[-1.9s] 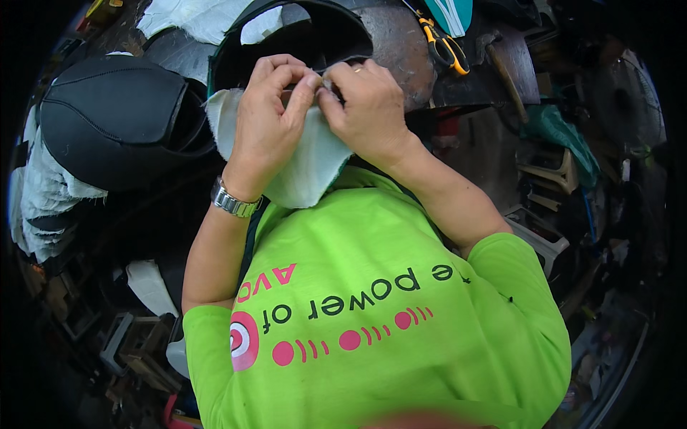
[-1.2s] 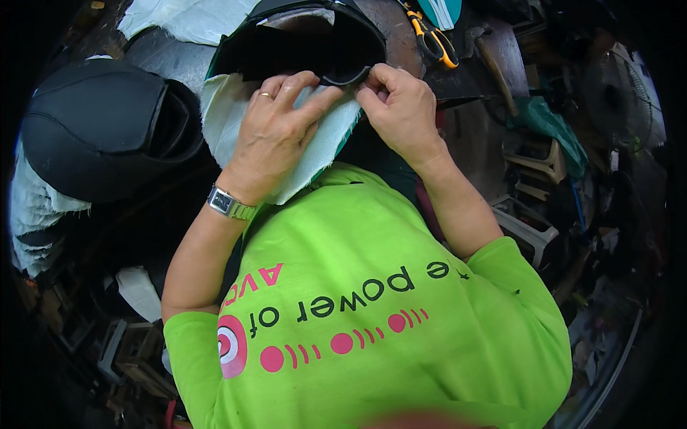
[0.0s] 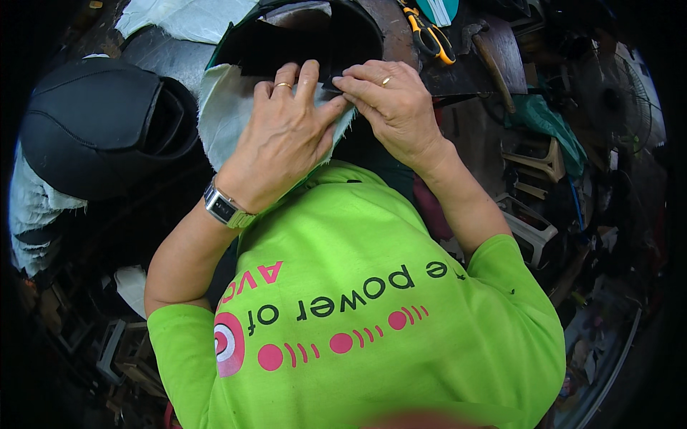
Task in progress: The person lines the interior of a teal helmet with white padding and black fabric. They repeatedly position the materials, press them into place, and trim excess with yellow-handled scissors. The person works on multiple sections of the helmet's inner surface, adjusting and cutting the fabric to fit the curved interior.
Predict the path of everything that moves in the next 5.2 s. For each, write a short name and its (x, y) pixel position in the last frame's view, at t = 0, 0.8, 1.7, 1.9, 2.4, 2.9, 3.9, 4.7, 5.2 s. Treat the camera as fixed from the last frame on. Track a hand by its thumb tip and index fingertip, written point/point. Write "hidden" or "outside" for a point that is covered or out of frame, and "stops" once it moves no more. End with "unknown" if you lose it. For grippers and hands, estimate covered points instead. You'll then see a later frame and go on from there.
black shoe upper with white lining: (292, 75) (294, 71) (349, 50) (351, 53) (353, 56) (352, 56) (342, 54) (337, 54) (342, 47)
left hand: (326, 124)/(343, 93) (324, 123)/(339, 80) (290, 109)/(303, 83) (305, 121)/(323, 91) (308, 116)/(311, 110) (302, 74)/(292, 65) (299, 103)/(296, 72) (312, 140)/(308, 86) (304, 152)/(320, 85)
right hand: (348, 97)/(340, 82) (357, 153)/(349, 98) (328, 133)/(331, 63) (332, 128)/(335, 79) (337, 116)/(350, 73) (339, 120)/(336, 111) (327, 82)/(319, 67) (319, 105)/(311, 68) (311, 93)/(305, 32)

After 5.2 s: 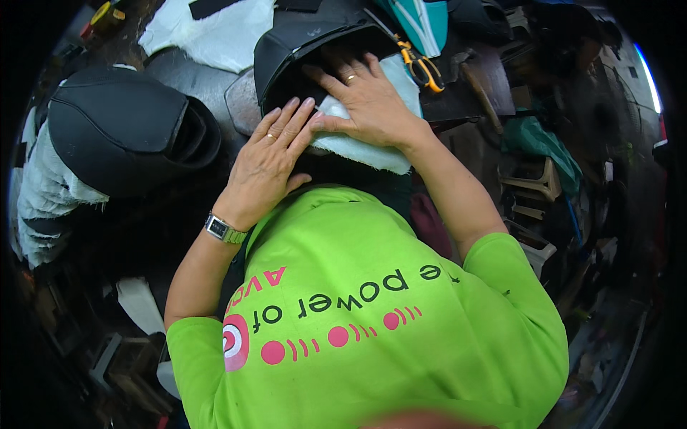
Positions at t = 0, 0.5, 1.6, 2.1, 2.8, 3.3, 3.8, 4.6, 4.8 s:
black shoe upper with white lining: (338, 80) (345, 82) (350, 83) (340, 99) (331, 97) (328, 96) (313, 107) (301, 103) (302, 107)
wooden-handled hammer: (474, 86) (474, 77) (336, 116) (366, 97) (344, 73) (335, 65) (374, 103) (379, 50) (390, 97)
left hand: (305, 174)/(319, 114) (288, 16)/outside (265, 54)/(281, 10) (295, 45)/(296, 22) (276, 25)/(277, 18) (282, 21)/(277, 21) (309, 10)/(290, 0) (306, 8)/(302, 5) (304, 9)/(296, 4)
right hand: (311, 121)/(307, 67) (484, 96)/(487, 73) (341, 139)/(318, 99) (383, 126)/(367, 84) (352, 103)/(332, 64) (358, 98)/(330, 58) (380, 129)/(366, 87) (387, 84)/(383, 43) (391, 119)/(385, 81)

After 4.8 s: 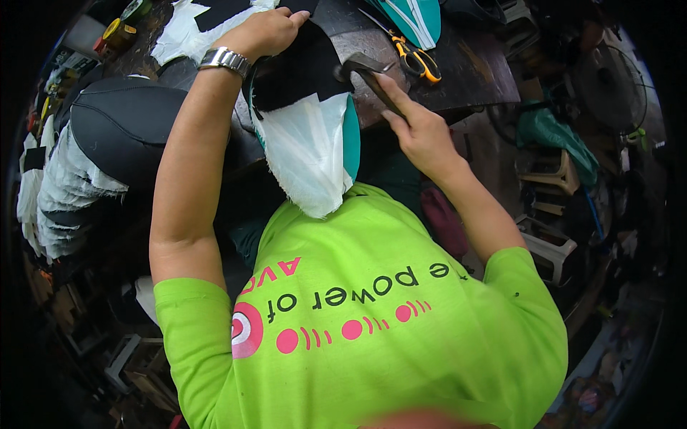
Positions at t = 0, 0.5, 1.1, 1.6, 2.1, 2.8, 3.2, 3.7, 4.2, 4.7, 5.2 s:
black shoe upper with white lining: (304, 107) (327, 97) (323, 97) (325, 97) (336, 91) (326, 63) (324, 54) outside outside stops
wooden-handled hammer: (378, 88) (369, 96) (360, 67) (348, 107) (383, 93) (465, 67) (473, 65) stops
teal and black shoe upper with white stripes: (412, 18) (412, 18) (412, 18) (412, 18) (412, 18) (412, 18) (412, 18) (412, 18) (412, 18) outside outside
left hand: (297, 17)/(290, 12) (314, 17)/(306, 16) (306, 24)/(303, 21) (298, 21)/(299, 13) (310, 7)/(307, 4) (353, 163)/(374, 151) (278, 115)/(279, 92) (282, 105)/(285, 92) (299, 114)/(301, 104) (304, 112)/(305, 104) (300, 118)/(304, 105)
right hand: (384, 110)/(373, 73) (387, 124)/(368, 92) (374, 91)/(357, 51) (372, 134)/(353, 93) (398, 120)/(391, 87) (462, 79)/(472, 59) (330, 147)/(333, 119) (501, 19)/(505, 7) (467, 30)/(485, 5) (381, 26)/(385, 5) (394, 13)/outside

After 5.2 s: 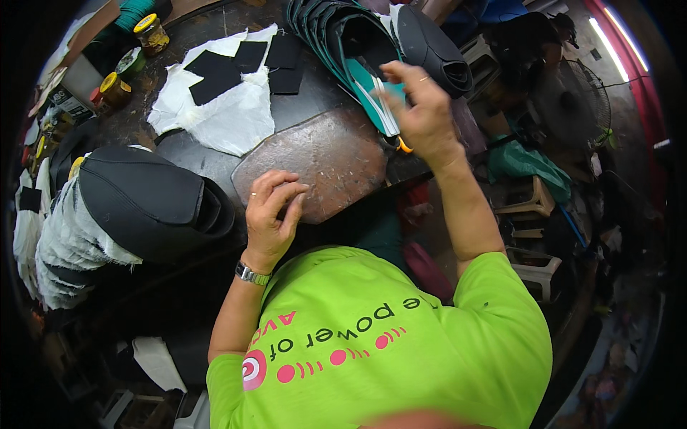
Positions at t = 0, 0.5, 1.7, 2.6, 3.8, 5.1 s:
teal and black shoe upper with white stripes: (370, 70) (367, 85) (306, 158) (313, 153) (333, 160) (327, 159)
yellow-handled scissors: (403, 145) (403, 145) (403, 145) (379, 123) (423, 120) (389, 233)
left hand: (298, 198)/(302, 187) (298, 217)/(302, 206) (289, 203)/(294, 191) (292, 192)/(293, 175) (333, 184)/(339, 182) (340, 162)/(339, 156)
right hand: (377, 96)/(388, 75) (386, 146)/(374, 122) (331, 189)/(323, 171) (383, 150)/(383, 140) (423, 124)/(416, 106) (394, 265)/(397, 231)

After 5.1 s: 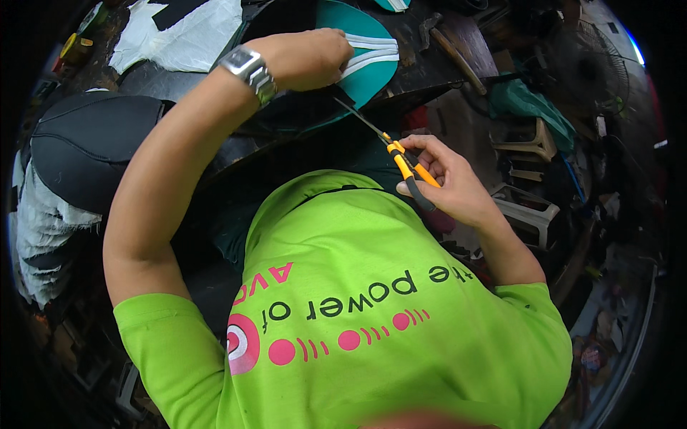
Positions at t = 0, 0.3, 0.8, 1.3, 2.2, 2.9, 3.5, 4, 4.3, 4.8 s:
teal and black shoe upper with white stripes: (317, 62) (300, 58) (298, 59) (329, 67) (281, 84) (293, 88) (293, 88) (288, 87) stops
yellow-handled scissors: (395, 150) (380, 143) (374, 133) (443, 79) (380, 109) (421, 145) (424, 123) (416, 103) (421, 96) (406, 101)
left hand: (333, 70)/(332, 64) (307, 121)/(300, 123) (305, 129)/(322, 101) (301, 114)/(317, 107) (305, 118)/(312, 100) (324, 97)/(329, 87) (322, 106)/(328, 90) (315, 110)/(325, 95) (316, 114)/(322, 99) (316, 119)/(323, 104)
right hand: (399, 190)/(402, 150) (383, 179)/(392, 137) (384, 166)/(381, 130) (430, 111)/(440, 65) (379, 147)/(376, 102) (435, 168)/(411, 132) (453, 131)/(416, 131) (445, 105)/(414, 119) (453, 103)/(417, 120) (433, 118)/(407, 122)

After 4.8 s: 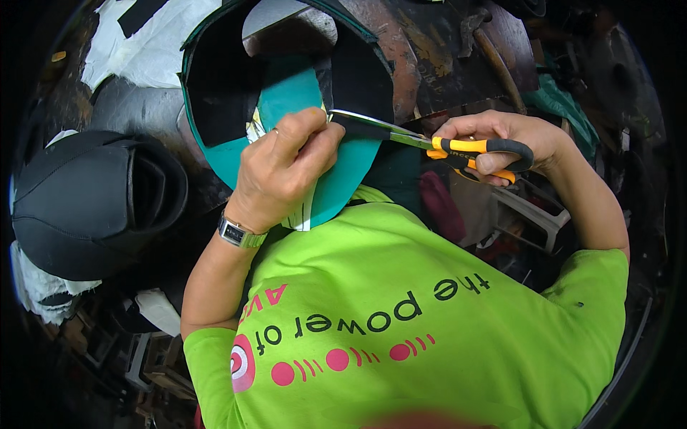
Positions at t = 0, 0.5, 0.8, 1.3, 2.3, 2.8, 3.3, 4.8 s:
teal and black shoe upper with white stripes: (288, 102) (288, 103) (308, 108) (281, 85) (312, 107) (314, 103) (315, 109) (310, 112)
yellow-handled scissors: (440, 146) (433, 142) (435, 94) (399, 50) outside outside outside (404, 113)
left hand: (324, 142)/(334, 130) (341, 170)/(335, 164) (312, 185)/(303, 184) (323, 27)/(350, 12) (340, 24)/(342, 19) (328, 23)/(347, 10) (323, 50)/(325, 42) (326, 42)/(322, 33)
right hand: (468, 170)/(434, 153) (454, 183)/(427, 138) (416, 143)/(420, 82) (374, 92)/(397, 42) (361, 27)/outside (354, 27)/outside (352, 30)/outside (425, 145)/(416, 104)

